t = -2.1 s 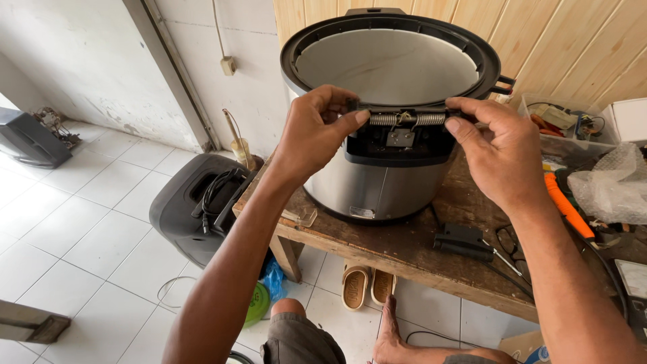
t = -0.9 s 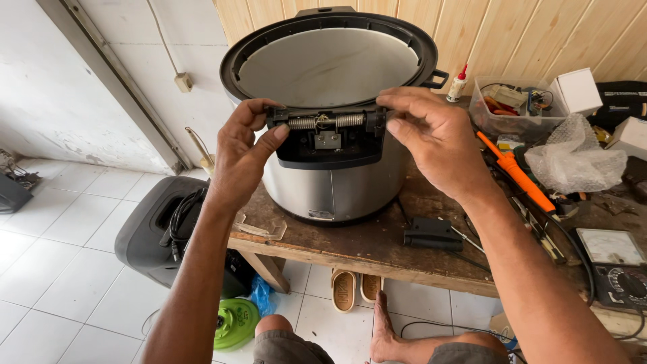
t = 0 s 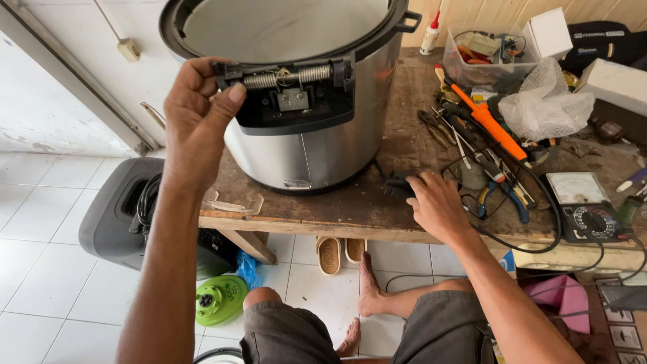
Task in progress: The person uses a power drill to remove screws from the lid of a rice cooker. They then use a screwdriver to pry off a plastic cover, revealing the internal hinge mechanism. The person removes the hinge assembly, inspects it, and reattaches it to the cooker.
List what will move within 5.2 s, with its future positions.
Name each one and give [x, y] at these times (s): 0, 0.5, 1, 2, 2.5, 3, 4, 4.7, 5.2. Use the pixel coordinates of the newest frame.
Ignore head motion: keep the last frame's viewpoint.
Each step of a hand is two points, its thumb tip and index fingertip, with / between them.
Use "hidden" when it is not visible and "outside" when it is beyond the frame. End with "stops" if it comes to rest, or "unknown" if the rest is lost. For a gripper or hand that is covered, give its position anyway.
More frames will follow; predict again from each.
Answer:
stainless steel rice cooker with spring hinge: [288, 79] [287, 79] [285, 79] [280, 75] [278, 51] [278, 39] [282, 46] [273, 45] [272, 46]
black plastic hinge cover: [402, 185] [433, 168] [433, 168] [425, 173] [432, 185] stops
left hand: [243, 88]/[233, 68] [240, 88]/[230, 67] [241, 88]/[230, 68] [217, 72]/[230, 57] [220, 74]/[232, 56] [223, 79]/[238, 64] [225, 83]/[236, 64] [228, 86]/[234, 59] [229, 83]/[218, 50]
right hand: [411, 201]/[411, 179] [448, 178]/[443, 164] [448, 183]/[445, 171] [426, 179]/[433, 154] [341, 63]/[337, 46] [349, 76]/[344, 43] [346, 63]/[345, 57] [348, 81]/[351, 60] [343, 76]/[345, 51]

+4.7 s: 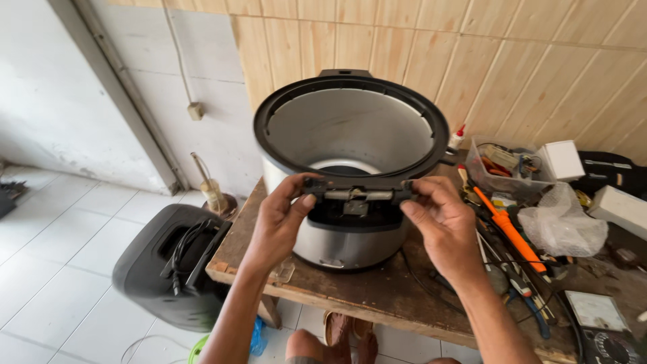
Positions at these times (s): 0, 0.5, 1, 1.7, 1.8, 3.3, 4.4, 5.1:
stainless steel rice cooker with spring hinge: [350, 170] [351, 172] [351, 170] [360, 162] [362, 162] [393, 158] [362, 165] [353, 168]
left hand: [312, 196]/[318, 175] [315, 196]/[310, 170] [311, 194]/[307, 171] [395, 202]/[395, 184] [395, 200]/[393, 186] [411, 184]/[411, 191] [404, 186]/[402, 188] [399, 182]/[399, 180]
right hand: [403, 203]/[406, 187] [400, 200]/[403, 181] [401, 196]/[402, 185] [400, 201]/[401, 195] [401, 200]/[402, 195] [417, 264]/[410, 253] [415, 200]/[411, 196] [413, 201]/[407, 196]

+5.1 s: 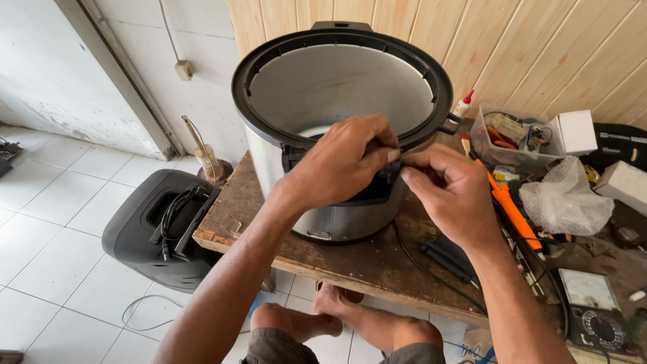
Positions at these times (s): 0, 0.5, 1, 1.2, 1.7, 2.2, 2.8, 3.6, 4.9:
stainless steel rice cooker with spring hinge: [342, 131] [326, 133] [326, 133] [326, 133] [335, 132] [336, 137] [356, 131] [359, 137] [358, 138]
black plastic hinge cover: [448, 258] [448, 258] [448, 258] [448, 258] [448, 258] [448, 258] [448, 250] [465, 230] [465, 230]
left hand: [390, 149]/[390, 146] [271, 171]/[277, 152] [278, 176]/[276, 157] [284, 163]/[286, 133] [286, 157]/[285, 138] [298, 172]/[292, 154] [363, 183]/[350, 169] stops
right hand: [406, 171]/[400, 164] [400, 186]/[399, 172] [403, 188]/[404, 173] [401, 186]/[404, 165] [395, 182]/[406, 164] [391, 263]/[405, 238] [456, 249]/[463, 231] [473, 281]/[483, 283] [522, 305]/[516, 293]

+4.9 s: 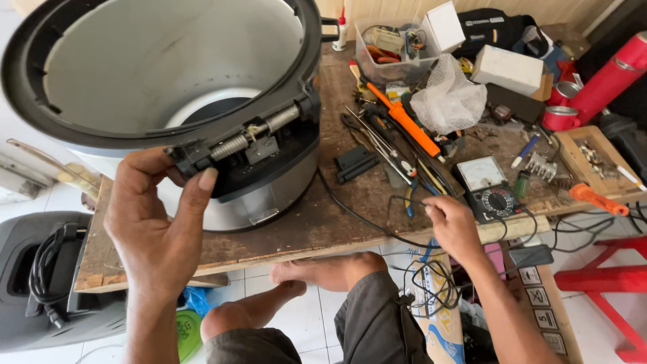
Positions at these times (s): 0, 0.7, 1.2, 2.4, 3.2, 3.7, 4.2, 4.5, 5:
stainless steel rice cooker with spring hinge: [180, 109] [181, 97] [170, 109] [180, 111] [186, 114] [192, 109] stops
black-framed eyeglasses: [410, 210] [445, 120] stops
thin silver metal tool: [389, 162] [389, 162] [383, 154] [276, 209] [264, 191] [246, 200] [226, 183] [264, 176] [349, 218]
left hand: [206, 173]/[179, 160] [202, 175]/[170, 163] [193, 168]/[171, 158] [159, 146]/[173, 152] [156, 147]/[169, 150] [159, 146]/[169, 151] [160, 152]/[168, 155] [92, 167]/[104, 156] [275, 244]/[279, 247]
right hand: [431, 209]/[424, 201] [469, 133]/[467, 133] [389, 181]/[392, 164] [254, 235]/[234, 218] [240, 213]/[213, 207] [233, 218]/[202, 213] [218, 217]/[192, 214] [252, 203]/[226, 203] [339, 234]/[330, 221]

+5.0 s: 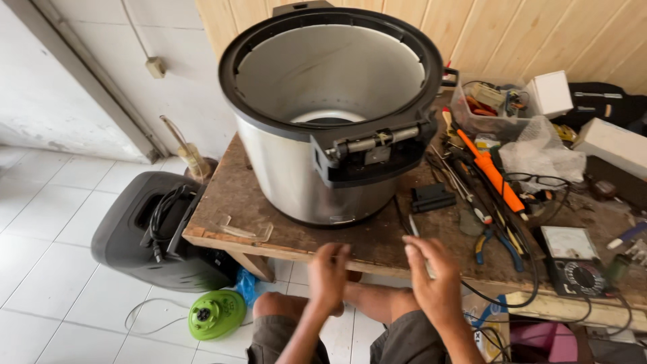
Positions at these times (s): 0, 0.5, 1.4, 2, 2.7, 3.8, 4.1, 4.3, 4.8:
thin silver metal tool: [421, 244] [450, 239] [452, 196] [432, 168] [454, 192] [456, 189] [414, 185] [457, 189] [421, 183]
left hand: [345, 248]/[347, 253] [411, 242]/[406, 229] [416, 149]/[427, 122] [420, 150]/[432, 126] [422, 129]/[422, 134] [431, 124]/[395, 126] [431, 125]/[403, 131] [429, 125]/[407, 133] [427, 125]/[420, 138]
right hand: [411, 251]/[405, 238] [434, 247]/[438, 240] [443, 197]/[448, 183] [437, 190]/[428, 187] [442, 186]/[436, 181] [447, 186]/[429, 174] [409, 188]/[399, 176] [446, 184]/[425, 175] [418, 177]/[405, 171]

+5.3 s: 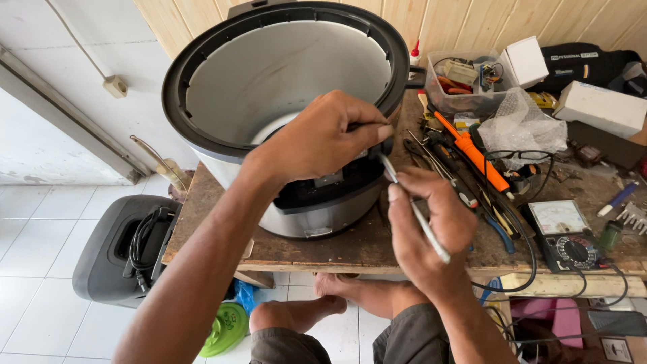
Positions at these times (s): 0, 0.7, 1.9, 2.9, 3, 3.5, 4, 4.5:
thin silver metal tool: [413, 207] [404, 225] [416, 226] [372, 221] [365, 225] [385, 224] [357, 220] [368, 221]
left hand: [375, 127]/[378, 151] [385, 135]/[341, 151] [388, 143]/[371, 158] [396, 138]/[351, 151] stops
right hand: [397, 192]/[397, 185] [383, 208]/[388, 197] [403, 209]/[396, 189] [379, 190]/[379, 220] [369, 191]/[374, 221] [382, 184]/[385, 219] [359, 183]/[368, 214] [367, 174]/[375, 206]

